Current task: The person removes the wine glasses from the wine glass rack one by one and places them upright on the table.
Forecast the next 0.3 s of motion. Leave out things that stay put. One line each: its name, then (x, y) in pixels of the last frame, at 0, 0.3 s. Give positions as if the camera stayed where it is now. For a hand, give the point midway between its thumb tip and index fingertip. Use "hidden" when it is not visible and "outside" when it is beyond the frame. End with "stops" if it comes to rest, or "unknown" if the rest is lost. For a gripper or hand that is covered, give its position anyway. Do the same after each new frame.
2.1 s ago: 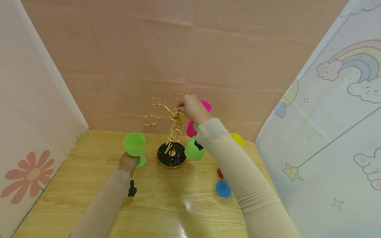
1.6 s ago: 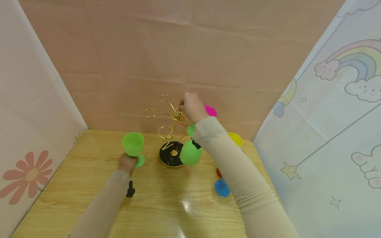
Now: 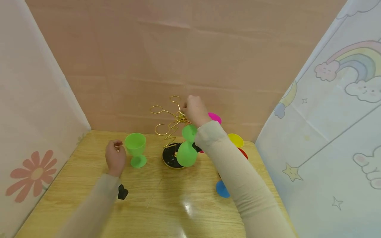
left hand: (120, 145) (123, 131)

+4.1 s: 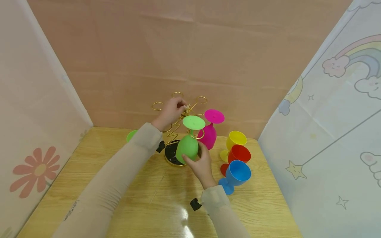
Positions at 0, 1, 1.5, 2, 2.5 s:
green plastic wine glass: (189, 144) (188, 148) (187, 154) (190, 159) (188, 165)
right hand: (191, 148) (192, 154) (193, 160) (195, 165) (195, 170)

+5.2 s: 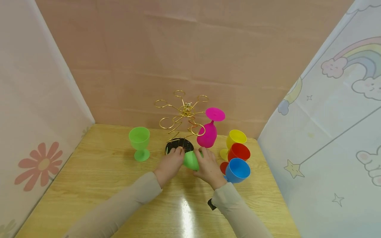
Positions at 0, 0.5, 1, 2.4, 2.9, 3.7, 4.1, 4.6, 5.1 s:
green plastic wine glass: (189, 160) (189, 161) (187, 162) (158, 158) (153, 157) (145, 159) (142, 160) (139, 159) (138, 158)
left hand: (182, 158) (181, 163) (177, 162) (146, 164) (143, 164) stops
right hand: (195, 163) (194, 165) (192, 165) (216, 132) (217, 115) (196, 106) (189, 104) stops

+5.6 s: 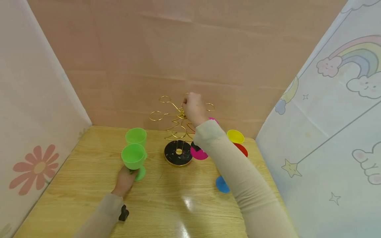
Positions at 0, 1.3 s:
left hand: (138, 168) (127, 168)

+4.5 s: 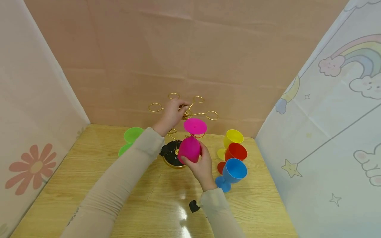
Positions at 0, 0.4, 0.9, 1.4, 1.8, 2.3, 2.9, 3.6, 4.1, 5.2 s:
magenta plastic wine glass: (190, 145) (190, 144) (187, 144) (185, 146) (183, 149) (184, 157) (187, 161) stops
left hand: (191, 106) (191, 107) (191, 106) (190, 106) (190, 105) (191, 106) (191, 106) (191, 106) (190, 106) (189, 167)
right hand: (192, 149) (191, 149) (189, 148) (186, 151) (185, 155) (187, 162) (190, 166) (191, 167) stops

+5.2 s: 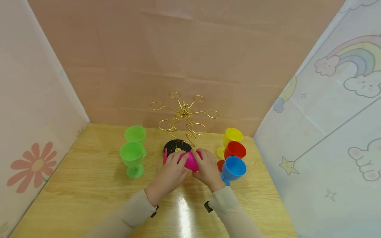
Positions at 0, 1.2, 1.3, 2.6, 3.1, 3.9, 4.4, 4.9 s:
magenta plastic wine glass: (189, 161) (188, 164) (188, 164) (178, 173) (167, 175) (151, 179) (138, 178) (131, 179)
left hand: (190, 164) (182, 165) (181, 166) (166, 176) (155, 180) (142, 183) (137, 183) (135, 184)
right hand: (194, 164) (193, 167) (192, 168) (188, 172) (197, 164) (214, 143) (228, 133) (234, 127)

